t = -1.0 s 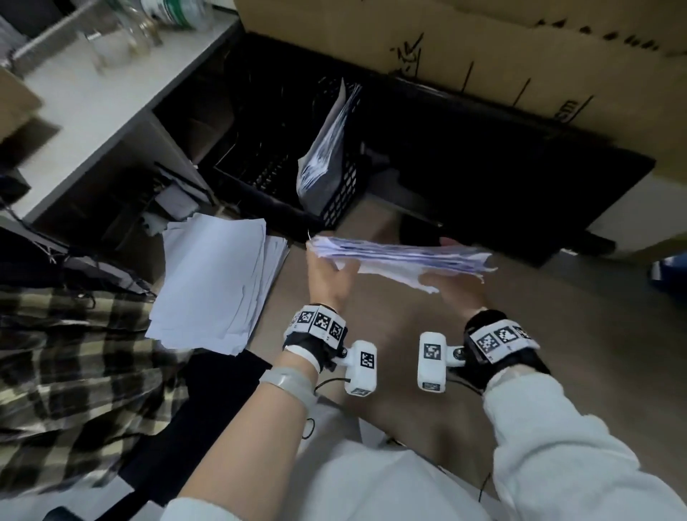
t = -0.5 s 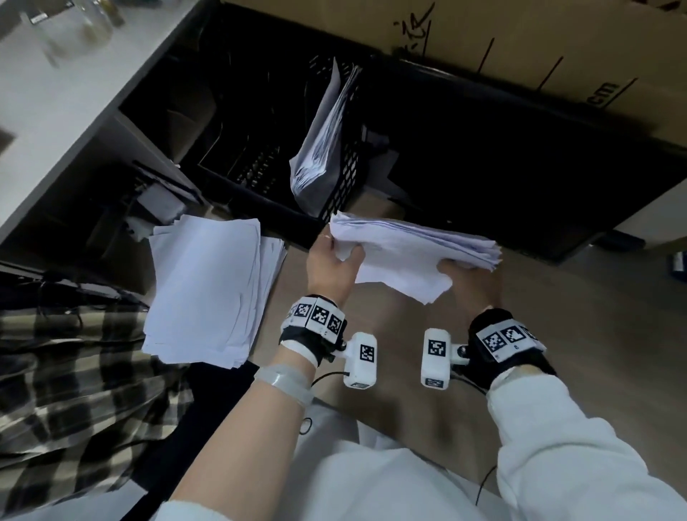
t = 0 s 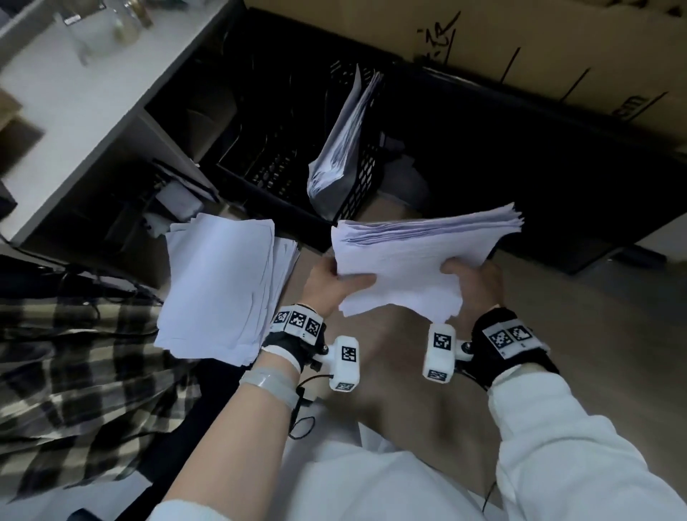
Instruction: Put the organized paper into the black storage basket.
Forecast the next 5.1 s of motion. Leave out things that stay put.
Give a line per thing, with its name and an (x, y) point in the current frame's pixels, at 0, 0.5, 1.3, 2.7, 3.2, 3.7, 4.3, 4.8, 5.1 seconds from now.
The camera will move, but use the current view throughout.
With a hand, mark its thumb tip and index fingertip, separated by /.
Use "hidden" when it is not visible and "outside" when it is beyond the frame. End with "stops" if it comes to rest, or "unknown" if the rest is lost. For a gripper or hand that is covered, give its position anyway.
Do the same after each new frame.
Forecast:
stack of printed white paper: (419, 258) (381, 254) (378, 277) (176, 81) (299, 60) (324, 80) (305, 48) (298, 99) (308, 136)
left hand: (374, 276)/(359, 252) (354, 303)/(356, 298) (357, 295)/(350, 295) (205, 146)/(205, 147) (270, 127)/(273, 110) (275, 184)/(286, 174) (278, 140)/(280, 123) (283, 168)/(271, 151) (216, 247)/(212, 231)
right hand: (438, 270)/(442, 259) (432, 309)/(431, 297) (409, 294)/(409, 282) (310, 153)/(350, 136) (327, 149)/(341, 136) (327, 154)/(344, 140) (311, 125)/(329, 100) (314, 147)/(318, 142) (264, 235)/(263, 240)

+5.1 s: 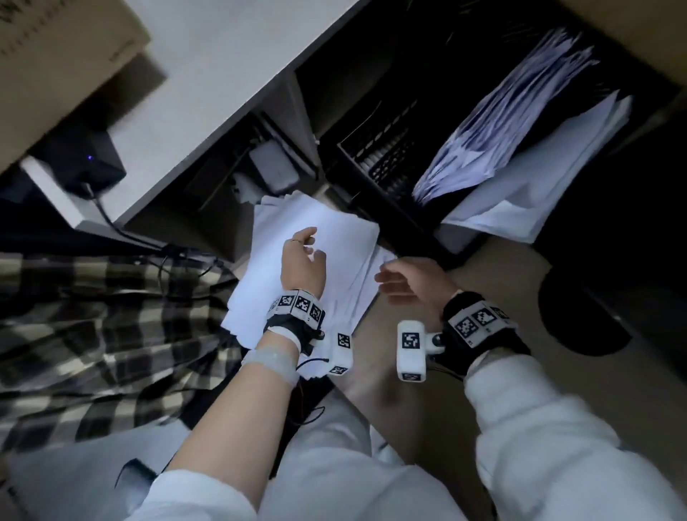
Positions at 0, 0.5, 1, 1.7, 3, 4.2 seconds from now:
stack of blank white paper: (311, 274) (333, 272) (372, 319) (585, 421) (426, 309) (512, 97)
left hand: (318, 251)/(317, 228) (301, 277)/(281, 278) (346, 337)/(325, 326) (558, 461)/(526, 396) (415, 386)/(412, 369) (436, 141)/(430, 110)
right hand: (387, 264)/(384, 269) (345, 288)/(353, 301) (398, 346)/(405, 338) (640, 503)/(646, 488) (501, 349)/(495, 332) (494, 157)/(500, 145)

